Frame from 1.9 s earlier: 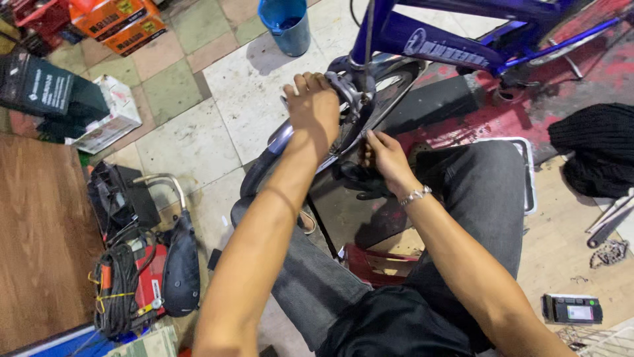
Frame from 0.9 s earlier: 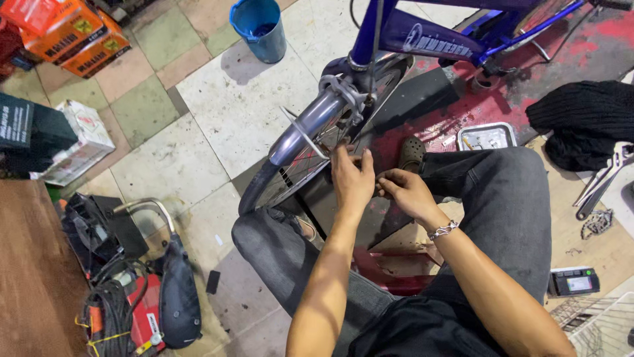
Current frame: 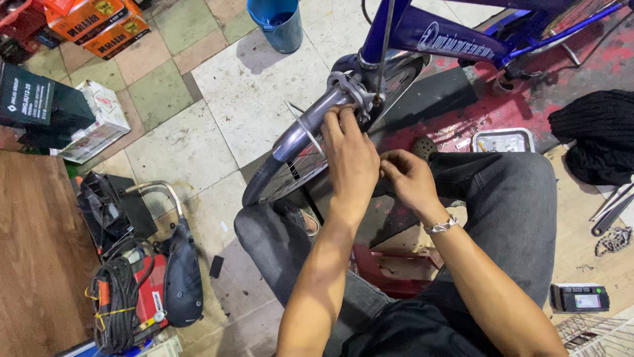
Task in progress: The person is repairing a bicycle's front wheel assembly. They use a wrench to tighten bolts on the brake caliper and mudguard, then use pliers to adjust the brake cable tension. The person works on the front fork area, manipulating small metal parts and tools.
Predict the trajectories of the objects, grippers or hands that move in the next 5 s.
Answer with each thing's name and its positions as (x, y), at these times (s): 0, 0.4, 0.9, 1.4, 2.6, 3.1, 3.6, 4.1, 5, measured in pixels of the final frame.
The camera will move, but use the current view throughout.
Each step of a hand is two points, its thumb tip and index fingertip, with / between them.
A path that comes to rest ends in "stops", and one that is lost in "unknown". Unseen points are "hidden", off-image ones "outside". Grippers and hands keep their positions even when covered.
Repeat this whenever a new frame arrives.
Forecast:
left hand: (363, 132)/(346, 103) (359, 128)/(352, 126) (351, 119)/(354, 125) (350, 124)/(347, 123) (328, 110)/(311, 82) (349, 122)/(335, 113) (353, 126)/(344, 119) (349, 125)/(345, 123) (346, 128)/(342, 133)
right hand: (383, 162)/(379, 161) (366, 141)/(366, 122) (365, 129)/(364, 126) (360, 129)/(360, 126) (355, 131)/(363, 128) (359, 132)/(358, 126) (364, 134)/(359, 127) (360, 133)/(356, 127) (358, 135)/(354, 130)

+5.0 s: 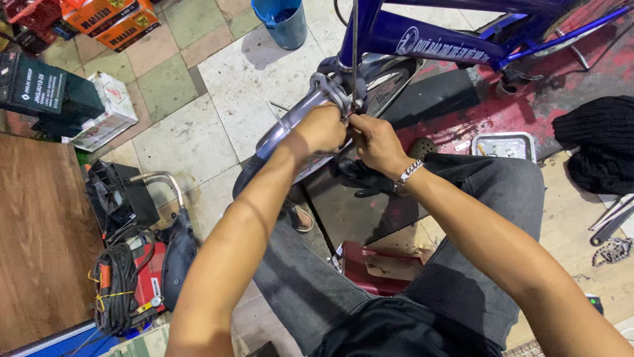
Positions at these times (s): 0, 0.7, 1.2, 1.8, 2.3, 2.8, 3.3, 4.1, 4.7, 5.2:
blue bicycle: (410, 47) (410, 47) (410, 47) (410, 47) (470, 101) (439, 91) (354, 70) stops
left hand: (344, 124)/(340, 130) (343, 128)/(341, 129) (395, 174)/(386, 167) (515, 68)/(523, 54) outside unknown
right hand: (355, 132)/(351, 128) (361, 133)/(359, 127) (396, 183)/(399, 168) (542, 193)/(561, 165) unknown

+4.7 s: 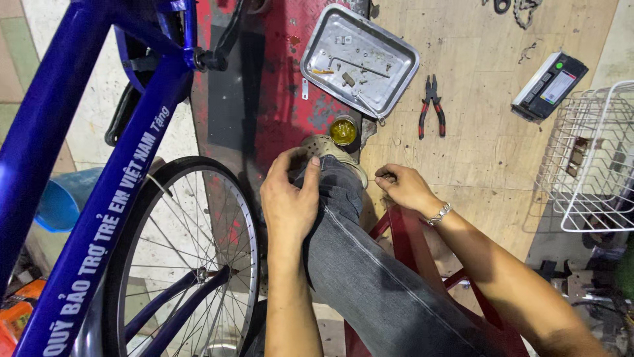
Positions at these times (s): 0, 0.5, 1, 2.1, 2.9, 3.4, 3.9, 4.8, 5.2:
red plastic stool: (431, 283) (431, 283) (431, 283) (431, 283) (351, 328) (332, 332) outside outside outside
small metal brake pad: (348, 78) (348, 78) (348, 78) (321, 177) outside outside outside outside outside
left hand: (315, 159)/(303, 151) (322, 77)/(306, 71) (325, 98)/(309, 95) (220, 256)/(215, 244) (356, 339)/(348, 330) (340, 356)/(341, 344) outside outside outside
right hand: (376, 179)/(377, 175) (372, 169)/(374, 166) (361, 140)/(368, 141) (329, 173)/(320, 160) outside outside outside outside outside

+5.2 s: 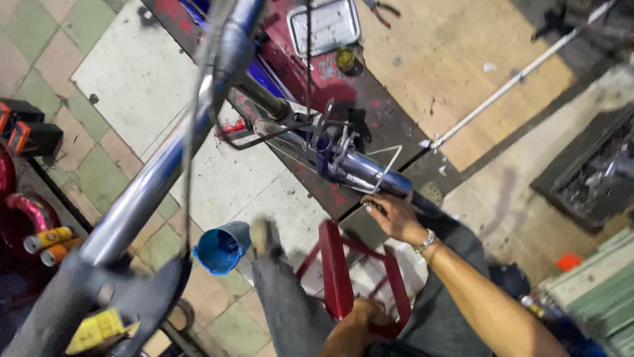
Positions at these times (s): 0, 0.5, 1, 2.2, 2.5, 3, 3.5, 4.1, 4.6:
blue bicycle: (282, 109) (282, 109) (282, 109) (367, 90) (360, 85) (327, 109) (325, 137) (312, 139) (312, 139)
red plastic stool: (355, 283) (347, 235) (351, 238) stops
small metal brake pad: (369, 203) (379, 196) (383, 213) (527, 158) (512, 143) (457, 194) (437, 190) (441, 228) (350, 212)
left hand: (401, 304)/(405, 307) (357, 245)/(353, 240) (365, 215)/(367, 208) (331, 163)/(325, 163) (330, 149)/(327, 142) (312, 160)/(311, 157) (318, 172)/(318, 166) (323, 183)/(323, 179) (340, 216)/(342, 210)
right hand: (367, 210)/(364, 200) (378, 205)/(378, 197) (379, 217)/(382, 205) (518, 153)/(528, 151) (500, 140)/(499, 142) (448, 193)/(461, 189) (435, 191)/(449, 187) (432, 228)/(449, 222) (350, 221)/(352, 203)

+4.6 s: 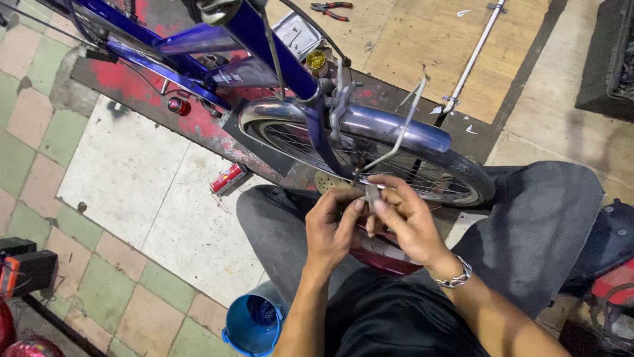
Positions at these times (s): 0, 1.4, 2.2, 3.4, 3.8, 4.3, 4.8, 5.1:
blue bicycle: (260, 79) (260, 79) (260, 79) outside outside outside outside (283, 23)
small metal brake pad: (372, 194) (362, 209) (375, 208) outside outside outside outside outside
left hand: (360, 202)/(359, 194) (348, 205)/(347, 211) (329, 208)/(336, 214) (546, 170)/(553, 134) (499, 121)/(491, 113) (446, 190)/(444, 176) (471, 180)/(456, 173) (448, 204)/(434, 195)
right hand: (378, 205)/(370, 181) (363, 221)/(355, 199) (377, 218)/(368, 199) outside outside outside outside outside

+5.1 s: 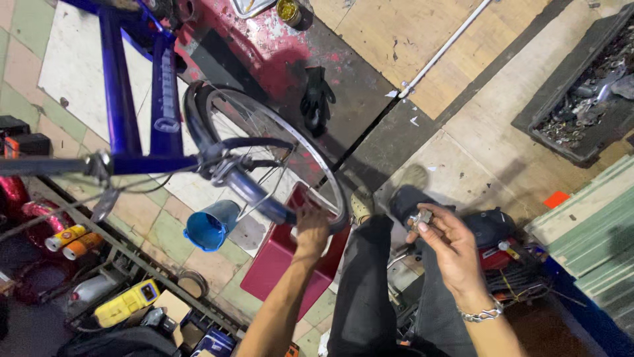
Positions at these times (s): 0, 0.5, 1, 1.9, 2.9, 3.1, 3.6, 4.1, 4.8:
blue bicycle: (168, 121) (179, 137) (236, 150) (236, 150) (236, 150) (210, 142) (217, 133) (198, 103) (236, 153)
small metal brake pad: (422, 217) (477, 157) (495, 42) (467, 43) (346, 216) (337, 212) (335, 186) (328, 163) (316, 208)
left hand: (322, 222)/(317, 211) (309, 230)/(303, 221) (426, 32)/(420, 29) (394, 70)/(398, 66) (343, 241)/(350, 241) (318, 203)/(314, 209) (346, 178)/(335, 173) (366, 185)/(359, 175) (296, 200)/(300, 195)
right hand: (421, 228)/(419, 209) (475, 164)/(473, 149) (494, 50)/(494, 37) (471, 46)/(463, 40) (354, 221)/(338, 208) (342, 219)/(330, 202) (337, 191)/(331, 179) (326, 172)/(331, 152) (317, 213)/(319, 201)

